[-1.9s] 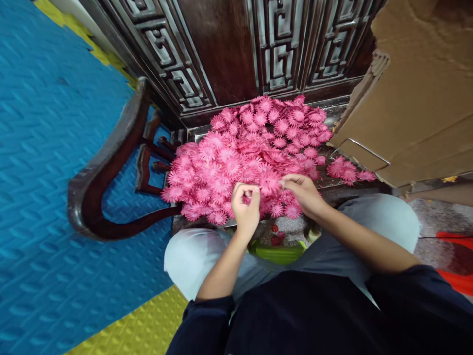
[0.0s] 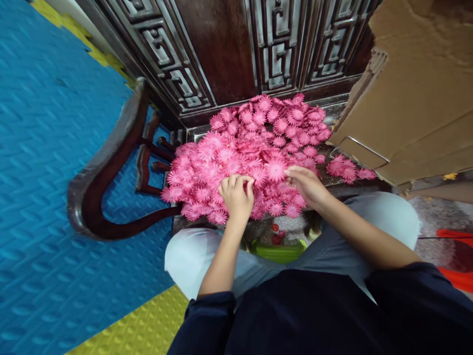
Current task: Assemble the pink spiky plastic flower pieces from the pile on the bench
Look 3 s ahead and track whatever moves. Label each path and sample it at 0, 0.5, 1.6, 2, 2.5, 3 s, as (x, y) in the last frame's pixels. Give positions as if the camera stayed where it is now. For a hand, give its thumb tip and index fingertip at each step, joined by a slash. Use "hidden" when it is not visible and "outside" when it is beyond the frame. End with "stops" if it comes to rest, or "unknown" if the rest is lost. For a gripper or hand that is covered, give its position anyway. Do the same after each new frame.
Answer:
pink spiky plastic flower piece: (276, 171) (284, 176) hidden hidden hidden hidden
pink spiky plastic flower piece: hidden (251, 185) (270, 183) stops
left hand: (252, 181)/(251, 182) (248, 181)/(248, 184) (265, 187)/(264, 187) (269, 189)/(259, 185) (266, 187)/(259, 185) (269, 187)/(269, 190)
right hand: (285, 172)/(286, 174) (291, 172)/(293, 173) (274, 185)/(273, 177) (273, 187)/(274, 181) (276, 181)/(279, 184) (278, 177)/(279, 176)

